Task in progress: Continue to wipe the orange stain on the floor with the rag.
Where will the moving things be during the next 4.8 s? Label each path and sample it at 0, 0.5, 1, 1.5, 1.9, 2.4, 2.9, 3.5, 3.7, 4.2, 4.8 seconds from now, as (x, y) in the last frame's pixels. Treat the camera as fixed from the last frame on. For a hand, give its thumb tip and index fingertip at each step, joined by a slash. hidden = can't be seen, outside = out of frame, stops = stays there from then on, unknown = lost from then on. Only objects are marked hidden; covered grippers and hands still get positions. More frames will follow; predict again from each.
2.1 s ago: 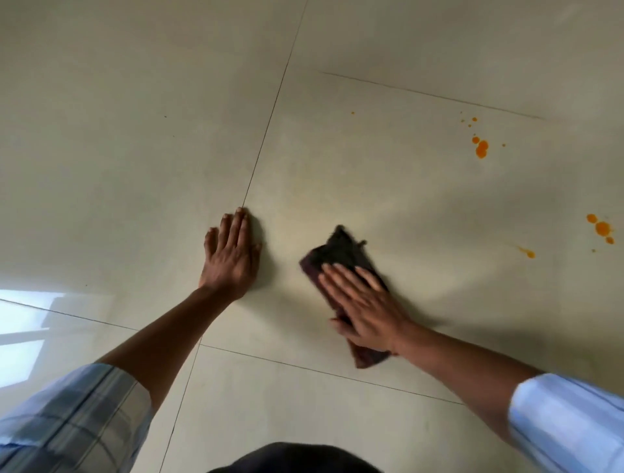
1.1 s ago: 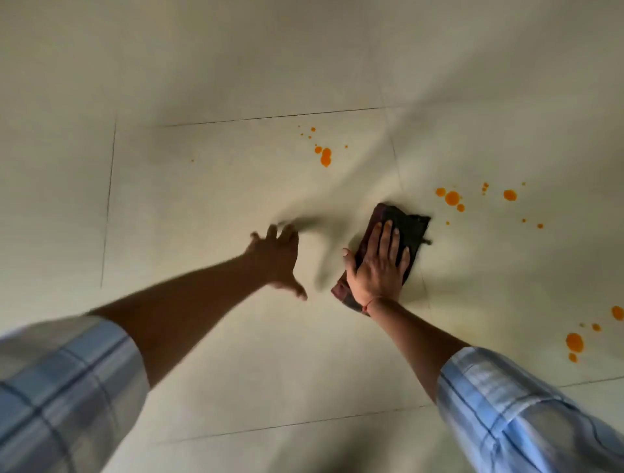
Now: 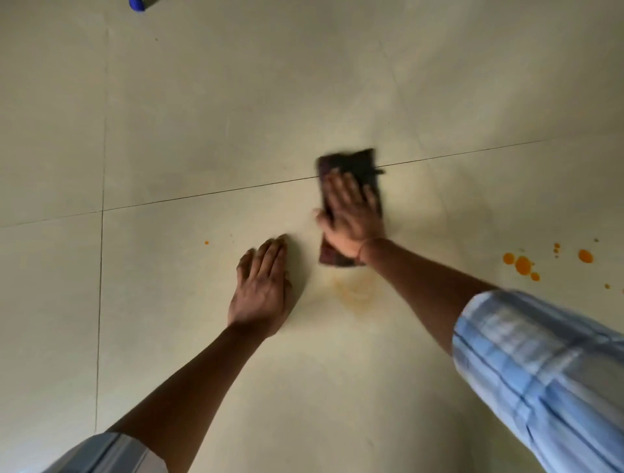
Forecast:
dark striped rag: (349, 205) (310, 292) (272, 311) (289, 267) (400, 277) (492, 348) (557, 359) (527, 235) (504, 282) (511, 290) (592, 260)
left hand: (283, 279)/(280, 248) (226, 293)/(216, 258) (173, 331)/(162, 294) (172, 332)/(164, 296) (274, 335)/(240, 286) (395, 403)/(374, 301) (464, 337)/(463, 245) (454, 296)/(459, 224) (438, 257)/(452, 175) (436, 260)/(451, 176) (496, 268)/(511, 192)
right hand: (321, 212)/(333, 178) (290, 313)/(286, 269) (257, 331)/(245, 287) (265, 280)/(263, 240) (372, 285)/(375, 243) (467, 365)/(468, 315) (520, 360)/(530, 318) (499, 234)/(520, 205) (476, 292)/(491, 251) (477, 299)/(496, 260) (564, 239)/(599, 227)

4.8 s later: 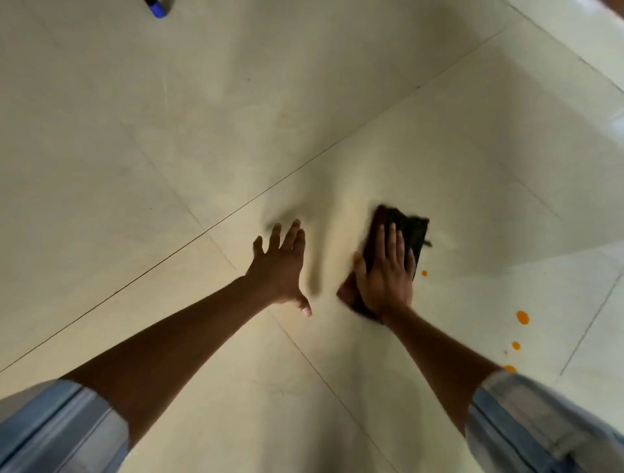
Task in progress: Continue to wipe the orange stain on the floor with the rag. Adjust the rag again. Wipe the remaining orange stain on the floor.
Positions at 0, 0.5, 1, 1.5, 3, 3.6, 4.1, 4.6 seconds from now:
dark striped rag: (386, 261) (414, 295) (416, 271) (358, 366) hidden (565, 283) (504, 278) (489, 291)
left hand: (309, 317)/(298, 229) (318, 316)/(314, 228) (317, 316)/(313, 227) (311, 339)/(308, 349) unknown
right hand: (358, 254)/(382, 226) (389, 294)/(404, 260) (387, 261)/(410, 235) (368, 317)/(353, 326) unknown

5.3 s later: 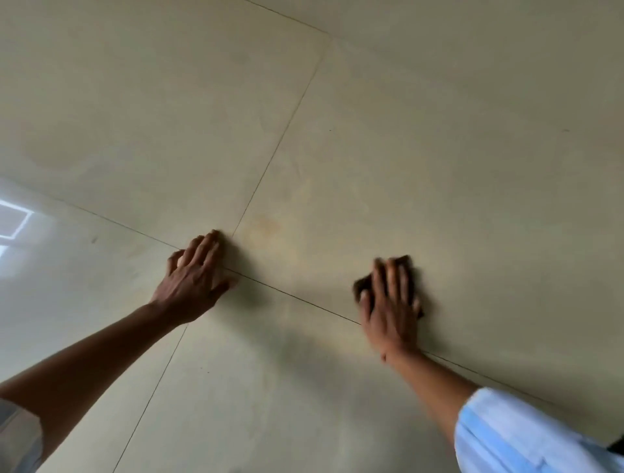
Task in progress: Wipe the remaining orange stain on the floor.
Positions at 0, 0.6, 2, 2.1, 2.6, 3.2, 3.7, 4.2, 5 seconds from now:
dark striped rag: (388, 289) (316, 307) (218, 282) (254, 265) (175, 256) (119, 306) (242, 341) (236, 324) (46, 362)
left hand: (235, 277)/(218, 237) (274, 293)/(269, 257) (159, 266)/(140, 236) (161, 270)/(138, 240) (77, 358)/(41, 338) (81, 356)/(42, 334) (143, 397)/(105, 367) (139, 421)/(92, 393) outside
right hand: (366, 292)/(380, 264) (292, 327)/(296, 292) (198, 310)/(192, 277) (237, 289)/(230, 258) (158, 283)/(151, 252) (102, 339)/(87, 306) (235, 374)/(214, 342) (202, 340)/(208, 300) (34, 395)/(15, 358)

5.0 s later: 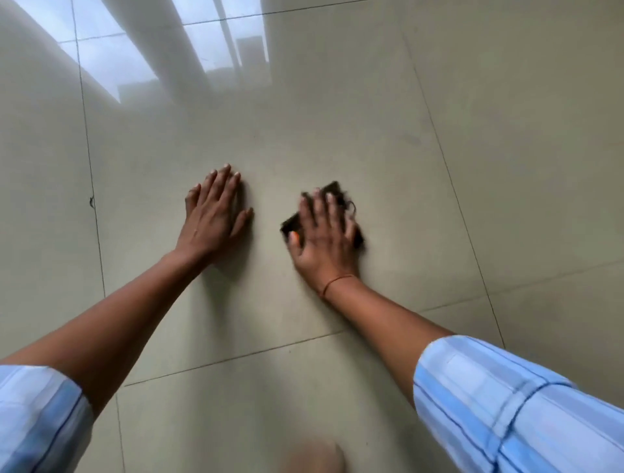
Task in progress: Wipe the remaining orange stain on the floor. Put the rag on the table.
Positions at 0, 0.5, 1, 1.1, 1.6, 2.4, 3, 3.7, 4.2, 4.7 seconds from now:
dark striped rag: (322, 222) (324, 124) (273, 135) (286, 181) (280, 150) (307, 211) (374, 170) outside hidden hidden
left hand: (250, 210)/(237, 179) (238, 198)/(232, 173) (233, 190)/(227, 169) (210, 167)/(196, 145) (193, 159)/(177, 139) (198, 157)/(176, 135) (293, 171)/(286, 145) (511, 154)/(469, 191) unknown
right hand: (297, 235)/(310, 199) (301, 133)/(314, 100) (252, 150)/(258, 114) (268, 203)/(263, 166) (264, 173)/(259, 143) (297, 239)/(287, 205) (346, 178)/(364, 144) (613, 192)/(623, 207) unknown

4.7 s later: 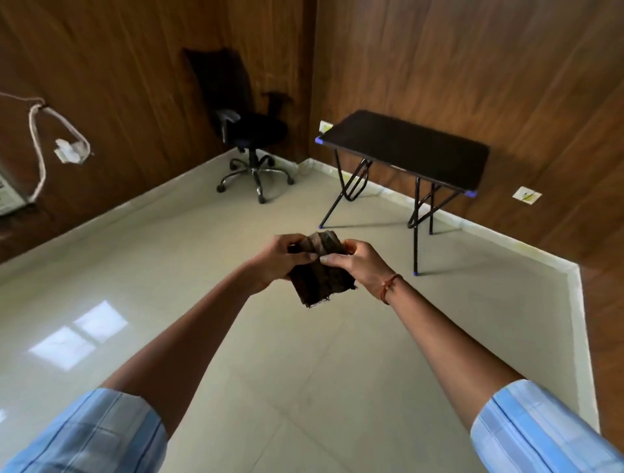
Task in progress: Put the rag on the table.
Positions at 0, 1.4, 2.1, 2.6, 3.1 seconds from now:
dark striped rag: (320, 268) (384, 196) (424, 170) (447, 166) (453, 176)
left hand: (315, 259)/(312, 256) (378, 184)/(372, 174) (419, 160)/(411, 154) (442, 162)/(445, 158) (442, 176)/(446, 175)
right hand: (321, 259)/(329, 258) (401, 180)/(396, 178) (432, 161)/(432, 161) (452, 171)/(456, 166) (457, 181)/(460, 180)

